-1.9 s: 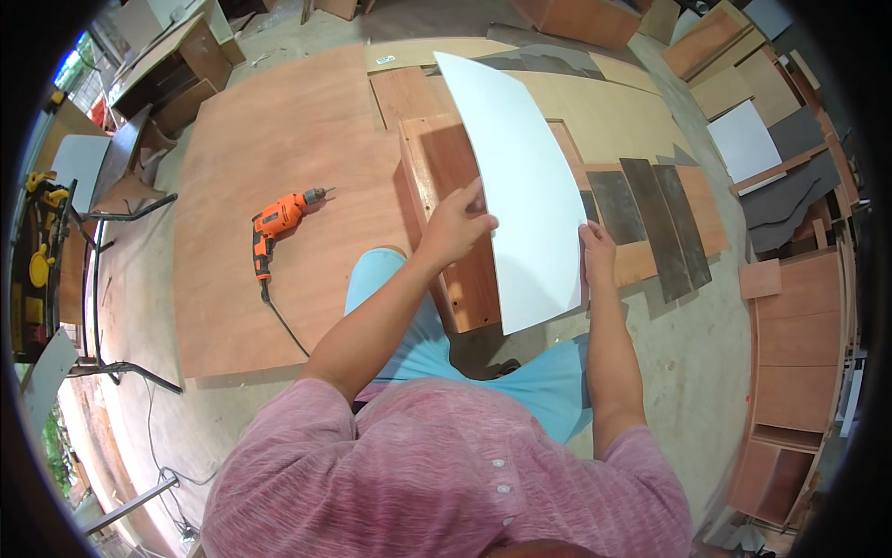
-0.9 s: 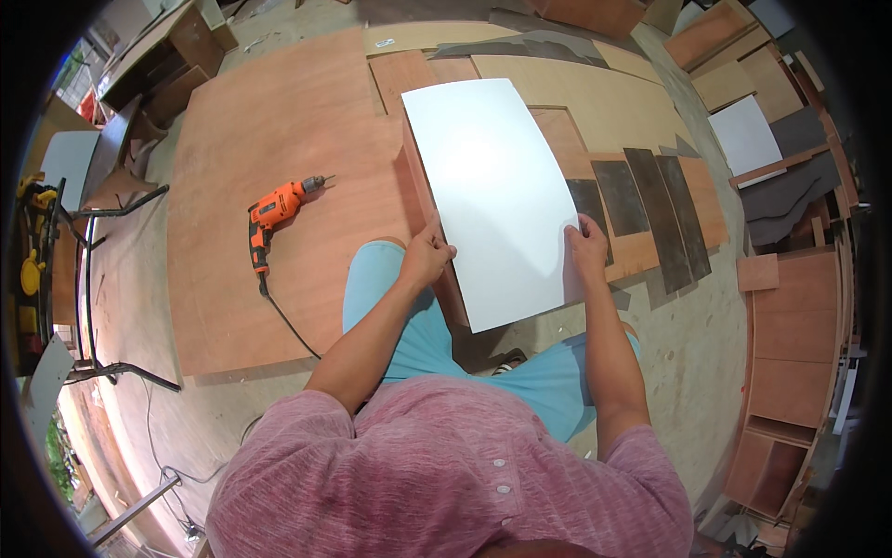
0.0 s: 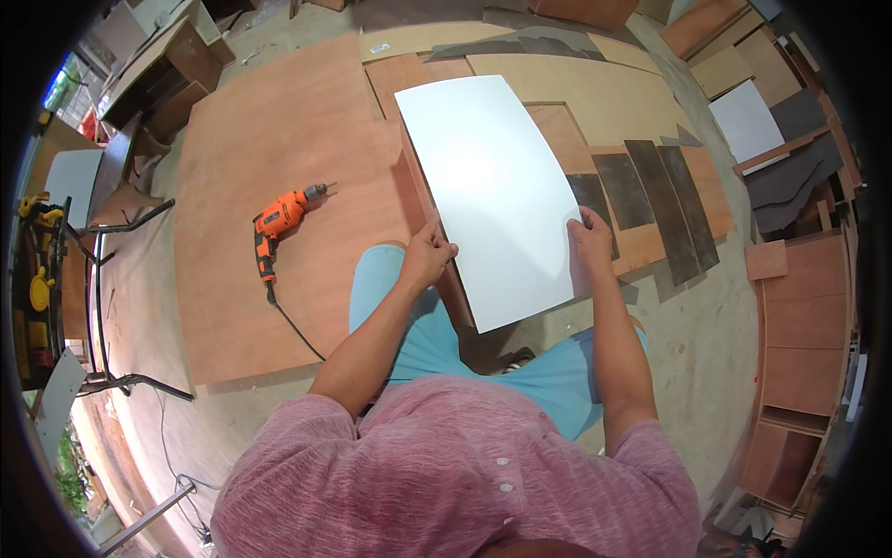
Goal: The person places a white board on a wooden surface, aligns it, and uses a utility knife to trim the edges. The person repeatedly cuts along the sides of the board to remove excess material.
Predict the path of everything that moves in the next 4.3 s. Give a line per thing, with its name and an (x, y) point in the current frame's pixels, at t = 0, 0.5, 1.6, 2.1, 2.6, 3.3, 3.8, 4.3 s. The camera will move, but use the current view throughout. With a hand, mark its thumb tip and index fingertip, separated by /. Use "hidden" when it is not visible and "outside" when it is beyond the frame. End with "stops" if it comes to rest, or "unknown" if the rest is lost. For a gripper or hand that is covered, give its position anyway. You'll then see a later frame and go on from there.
white laminate board: (495, 194) (496, 201) (499, 215) (495, 219) (486, 212) (497, 210) (518, 171) (485, 103)
left hand: (456, 247)/(440, 209) (456, 249)/(440, 214) (439, 243)/(435, 238) (428, 242)/(428, 245) (428, 247)/(425, 244) (443, 248)/(435, 240) (425, 189)/(426, 178) (406, 123)/(403, 119)
right hand: (571, 222)/(574, 209) (569, 223)/(573, 210) (577, 231)/(573, 231) (563, 235)/(568, 242) (557, 237)/(559, 243) (587, 238)/(580, 236) (630, 179)/(621, 161) (627, 100)/(620, 110)

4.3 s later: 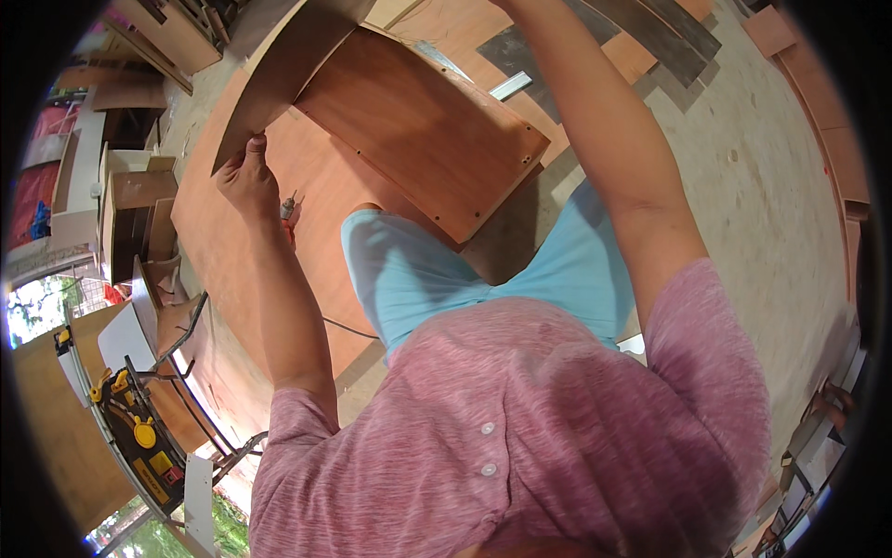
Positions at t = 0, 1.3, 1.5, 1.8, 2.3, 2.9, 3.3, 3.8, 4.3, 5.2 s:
white laminate board: (286, 67) (283, 73) (261, 83) (205, 91) (234, 75) (251, 66) (262, 56) (270, 54) (273, 55) (329, 51)
left hand: (256, 134)/(257, 131) (236, 148)/(238, 149) (223, 162)/(225, 166) (193, 165)/(193, 168) (205, 142)/(206, 147) (226, 134)/(228, 138) (234, 130)/(235, 135) (239, 127)/(243, 134) (243, 129)/(241, 133) (276, 155)/(267, 155)

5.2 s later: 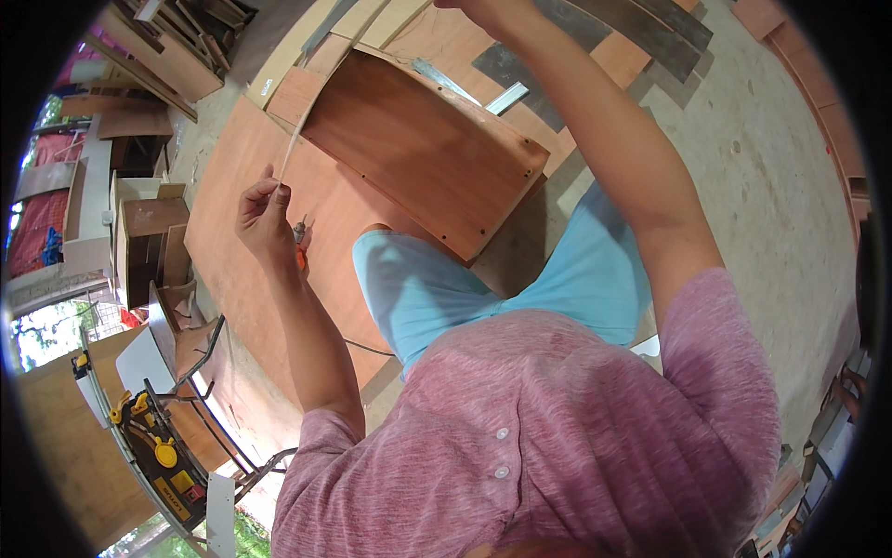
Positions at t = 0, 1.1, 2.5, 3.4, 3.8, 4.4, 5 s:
white laminate board: (323, 81) (425, 152) stops
left hand: (282, 185)/(273, 185) (395, 219)/(399, 221) (423, 217)/(411, 223) (426, 217)/(415, 217) (415, 203)/(377, 195) (421, 111)/(375, 104) (369, 82)/(325, 84)
right hand: outside (525, 101)/(519, 100) (523, 139)/(525, 117) (523, 140)/(525, 116) (524, 140)/(526, 115) (527, 143)/(528, 120) (528, 146)/(530, 122)

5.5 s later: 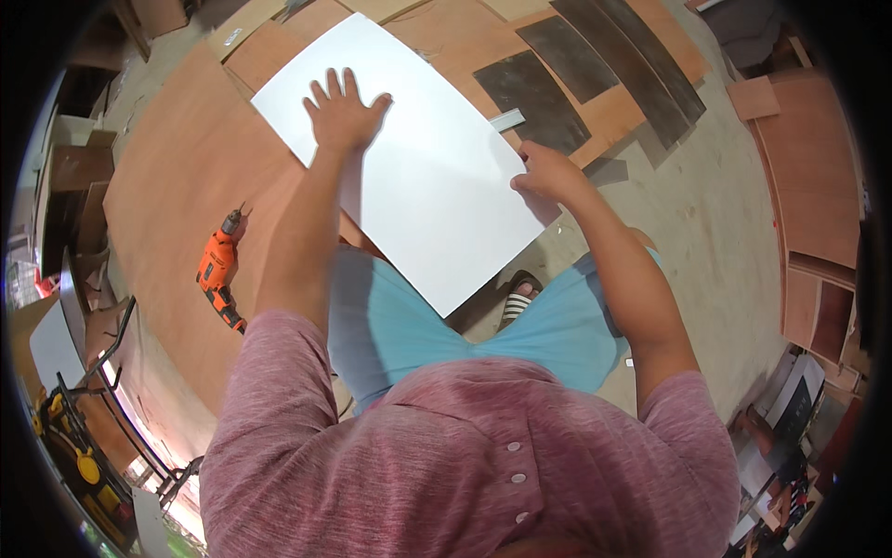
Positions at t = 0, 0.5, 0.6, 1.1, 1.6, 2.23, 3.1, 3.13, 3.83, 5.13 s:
white laminate board: (407, 160) (401, 157) (397, 157) (393, 152) (391, 146) (375, 145) stops
left hand: (385, 96)/(344, 68) (458, 183)/(423, 136) (450, 184)/(416, 137) (337, 108)/(300, 95) (285, 109)/(286, 118) (310, 59)/(303, 62) (345, 99)/(318, 78) (343, 96)/(315, 77) (339, 126)/(306, 108) (338, 248)/(312, 222)
right hand: (518, 182)/(524, 161) (524, 179)/(538, 169) (524, 175)/(532, 154) (482, 109)/(485, 102) (411, 43)/(417, 54) (407, 122)/(414, 80) (355, 77)/(353, 45) (351, 73)/(351, 41) (349, 100)/(345, 63) (360, 94)/(354, 51)

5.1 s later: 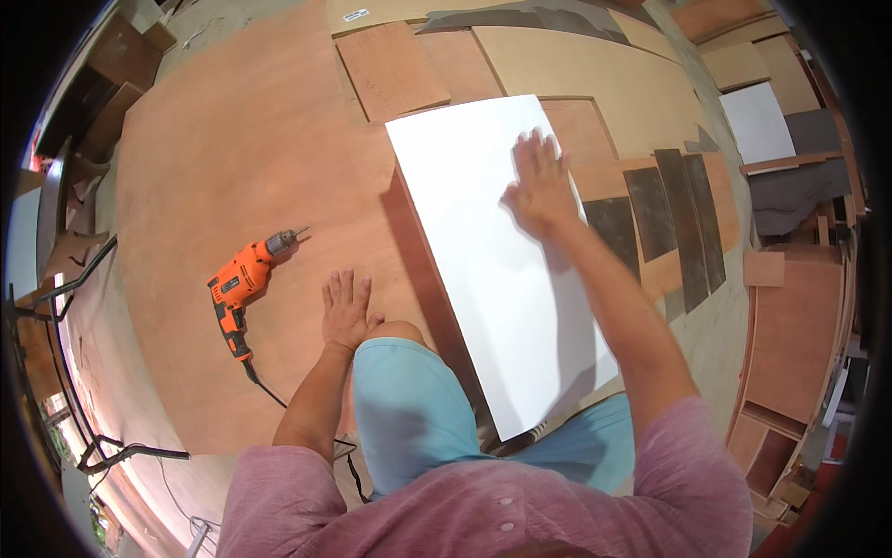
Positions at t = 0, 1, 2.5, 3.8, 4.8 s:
left hand: (382, 314)/(364, 275) (387, 313)/(369, 272) (371, 296)/(356, 261) (381, 309)/(359, 269) (378, 304)/(359, 265)
right hand: (498, 185)/(514, 136) (375, 130)/(385, 77) (540, 346)/(569, 301) (538, 228)/(566, 171) (556, 332)/(579, 268)

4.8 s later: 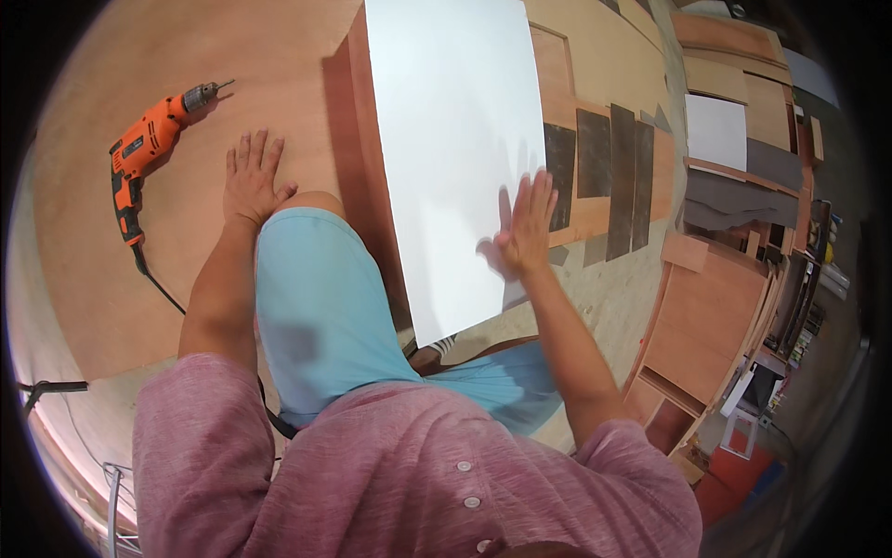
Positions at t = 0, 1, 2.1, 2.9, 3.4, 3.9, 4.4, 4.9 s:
right hand: (491, 234)/(527, 174) outside outside (391, 319)/(424, 246) (332, 28)/outside (326, 33)/outside (393, 336)/(416, 263) (344, 8)/outside

